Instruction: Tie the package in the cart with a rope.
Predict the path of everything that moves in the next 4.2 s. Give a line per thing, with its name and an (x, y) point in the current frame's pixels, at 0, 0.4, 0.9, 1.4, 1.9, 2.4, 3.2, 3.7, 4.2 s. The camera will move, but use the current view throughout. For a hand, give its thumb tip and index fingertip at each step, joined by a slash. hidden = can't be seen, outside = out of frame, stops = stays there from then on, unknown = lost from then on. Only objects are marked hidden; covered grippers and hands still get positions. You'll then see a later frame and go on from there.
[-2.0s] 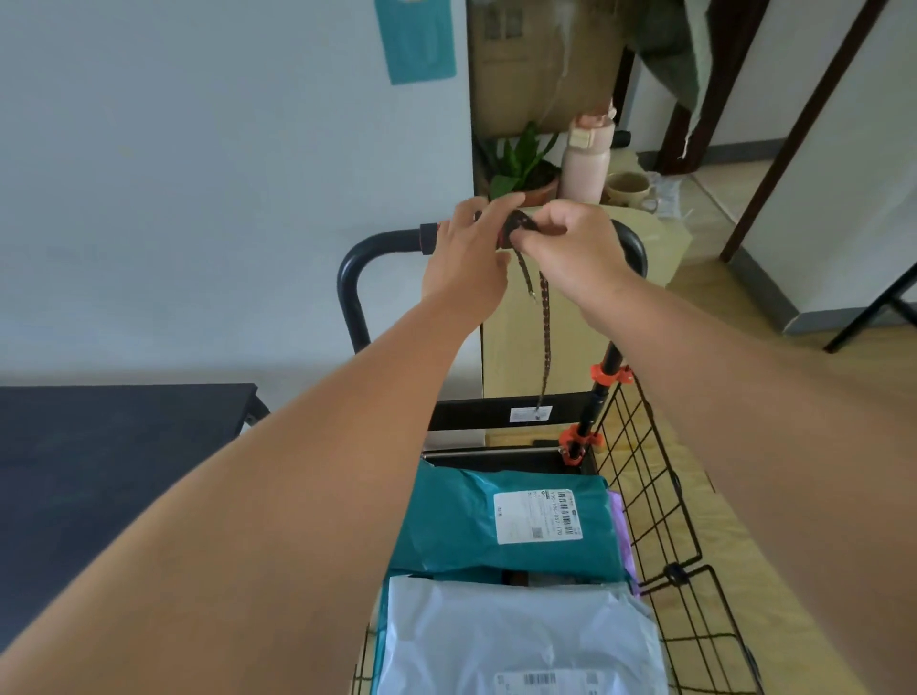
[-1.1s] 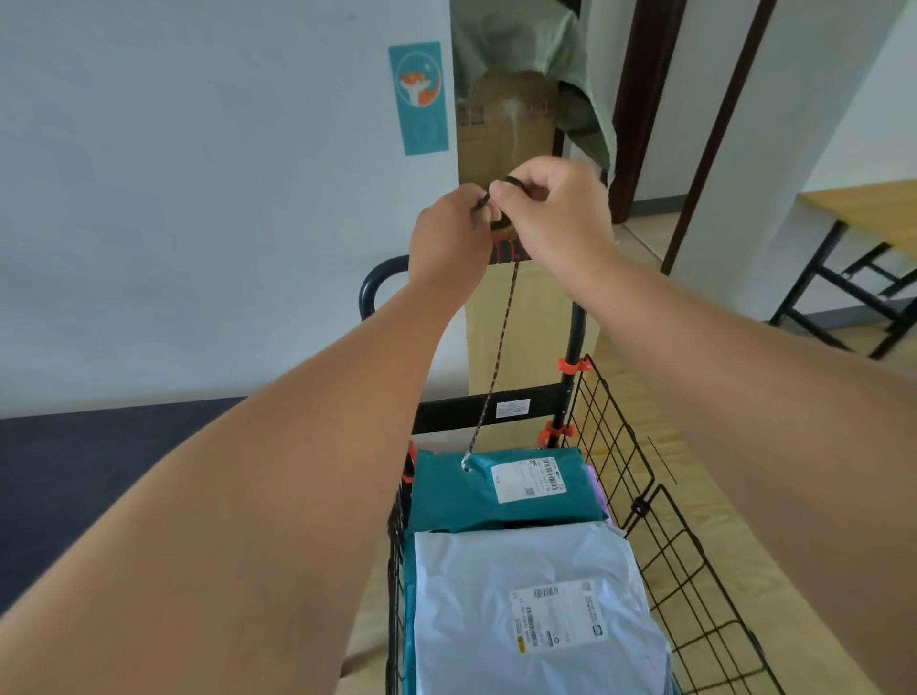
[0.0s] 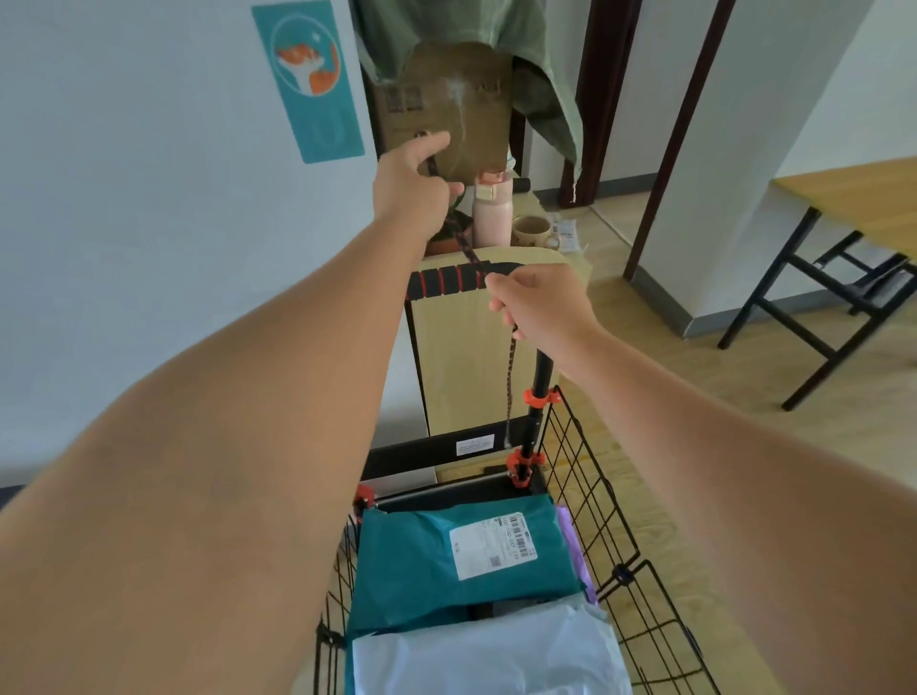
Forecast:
dark bungee cord with metal hooks: (507, 308) (541, 282) (549, 370) (596, 425) (725, 468) (757, 477) (724, 471) (665, 581) (614, 559)
left hand: (443, 201)/(444, 136) (451, 204)/(451, 139) (440, 396)/(468, 396) (570, 533)/(567, 542) (696, 490)/(690, 500) (699, 476)/(695, 487) (698, 469)/(693, 476) (575, 513)/(584, 515) (587, 552)/(586, 547)
right hand: (489, 275)/(491, 307) (503, 279)/(519, 305) (517, 382)/(521, 400) (599, 428)/(602, 445) (747, 364)/(735, 379) (787, 440)/(812, 461) (730, 474)/(714, 471) (661, 526)/(651, 535) (617, 554)/(613, 555)

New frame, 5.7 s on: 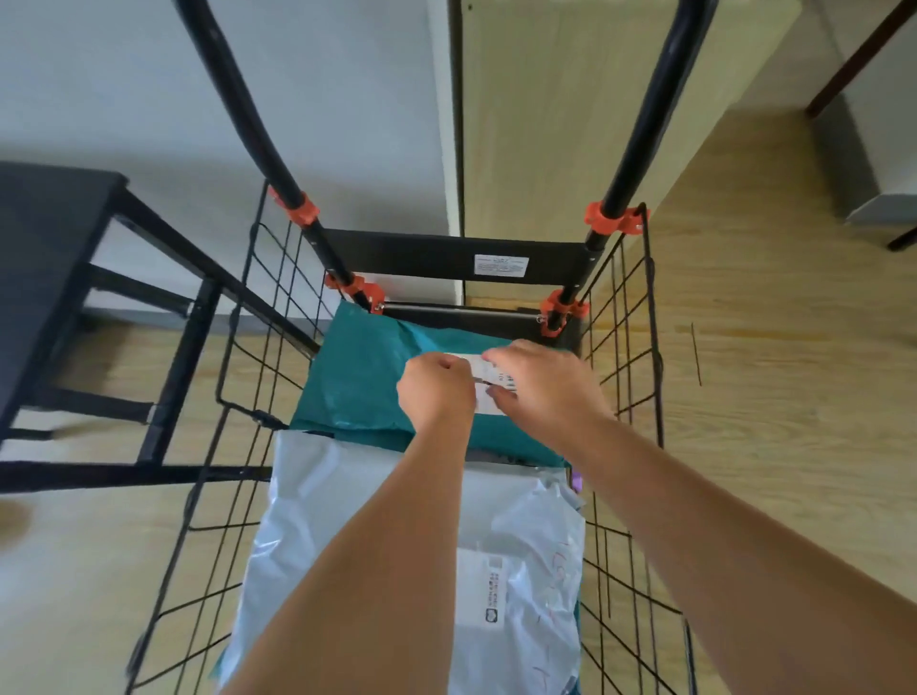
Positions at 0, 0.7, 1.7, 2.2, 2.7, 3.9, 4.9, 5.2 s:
dark bungee cord with metal hooks: (499, 385) (490, 387) (485, 397) (477, 399) (487, 403) (511, 405) (497, 405) (509, 408)
left hand: (444, 367)/(465, 383) (194, 302)/(215, 303) (260, 361)/(255, 367) unknown
right hand: (489, 378)/(487, 357) (328, 351)/(335, 366) (310, 386)/(312, 387) (316, 375)/(306, 378) (350, 377)/(344, 379) (679, 426)/(665, 431) (605, 420)/(598, 423) (608, 460)/(618, 454)

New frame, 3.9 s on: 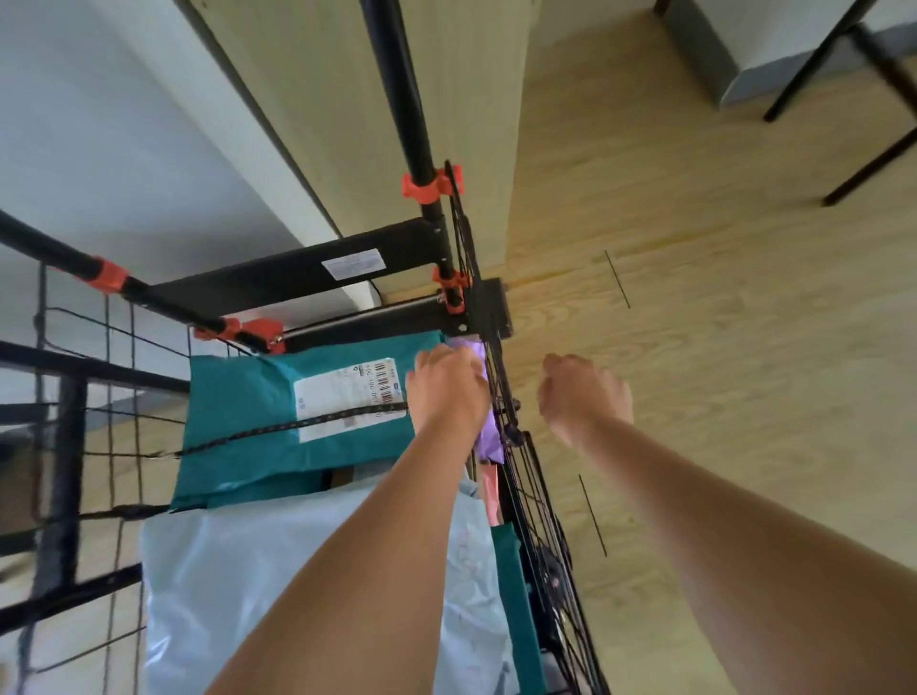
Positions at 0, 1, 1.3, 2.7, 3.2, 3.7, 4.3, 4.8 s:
dark bungee cord with metal hooks: (387, 408) (388, 409) (399, 408) (427, 400) (432, 415) (440, 423) (440, 424) (421, 434)
left hand: (466, 366)/(473, 367) (472, 373)/(475, 371) (471, 380)/(472, 377) (481, 433)/(488, 432) (492, 454)/(492, 460) (525, 505)/(520, 499) (524, 528)/(502, 508) (485, 524)/(477, 525)
right hand: (558, 373)/(549, 382) (505, 386)/(502, 390) (517, 425)/(526, 415) (547, 427)/(539, 430) (550, 471)/(544, 488) (549, 501)/(546, 506) (546, 470)/(547, 481) (499, 410)/(503, 417)

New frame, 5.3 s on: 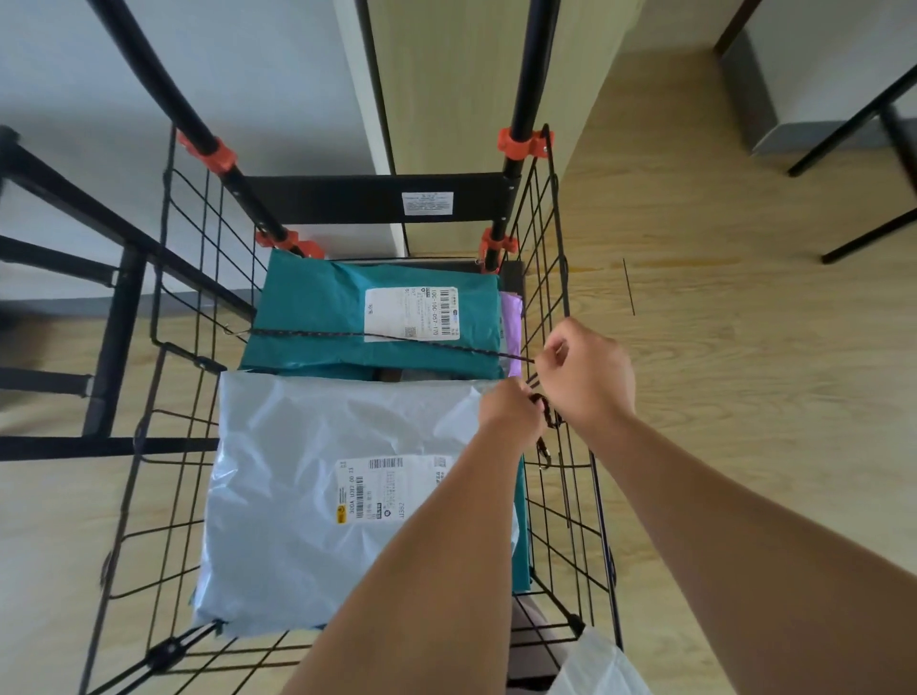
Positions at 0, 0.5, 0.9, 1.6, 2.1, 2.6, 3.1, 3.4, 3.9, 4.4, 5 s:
dark bungee cord with metal hooks: (480, 351) (489, 353) (496, 353) (496, 353) (503, 355) (503, 354) (500, 354) (487, 358) (460, 368) (434, 367) (461, 363)
left hand: (532, 402)/(528, 398) (536, 398)/(534, 396) (548, 402)/(547, 397) (539, 398)/(534, 386) (540, 407)/(537, 405) (534, 420)/(519, 403) (490, 396)/(479, 396) (438, 424)/(418, 430) (250, 384)/(258, 380) (210, 437)/(209, 435) (200, 465)/(234, 416)
right hand: (549, 347)/(547, 356) (551, 348)/(547, 355) (550, 352)/(546, 357) (597, 402)/(583, 408) (584, 455)/(579, 456) (590, 468)/(584, 466) (603, 350)/(596, 352) (446, 413)/(431, 391) (381, 414)/(382, 434) (265, 413)/(282, 423) (257, 427)/(258, 429)

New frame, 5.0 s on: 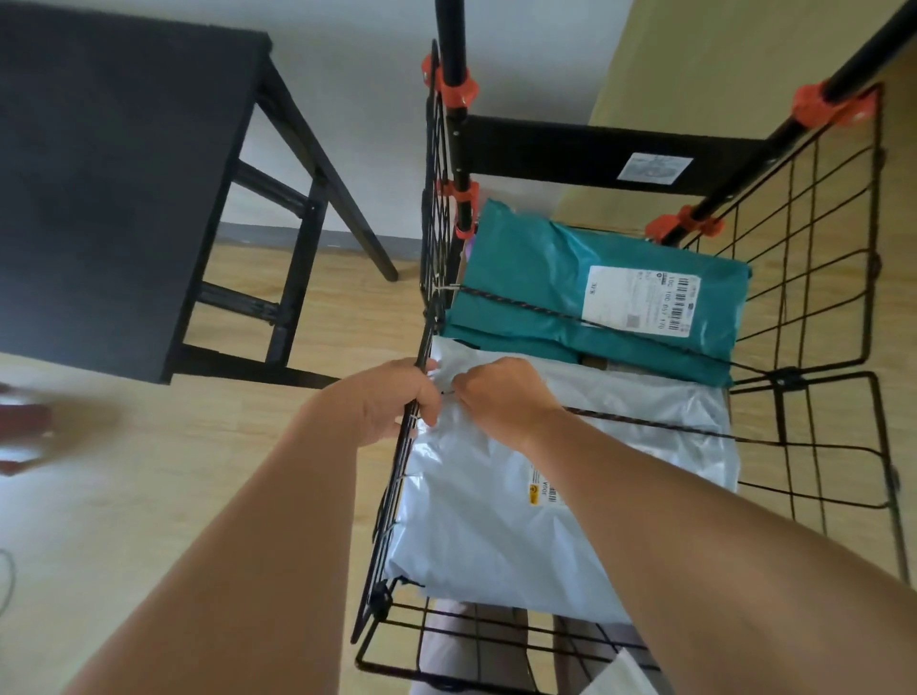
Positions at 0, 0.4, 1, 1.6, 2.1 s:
left hand: (437, 422)/(451, 375) (432, 423)/(456, 370) (458, 392)/(470, 358) (450, 377)/(471, 361) (458, 390)/(468, 366)
right hand: (468, 389)/(462, 391) (463, 378)/(455, 389) (456, 390)/(446, 386) (452, 387)/(444, 380) (465, 382)/(463, 385)

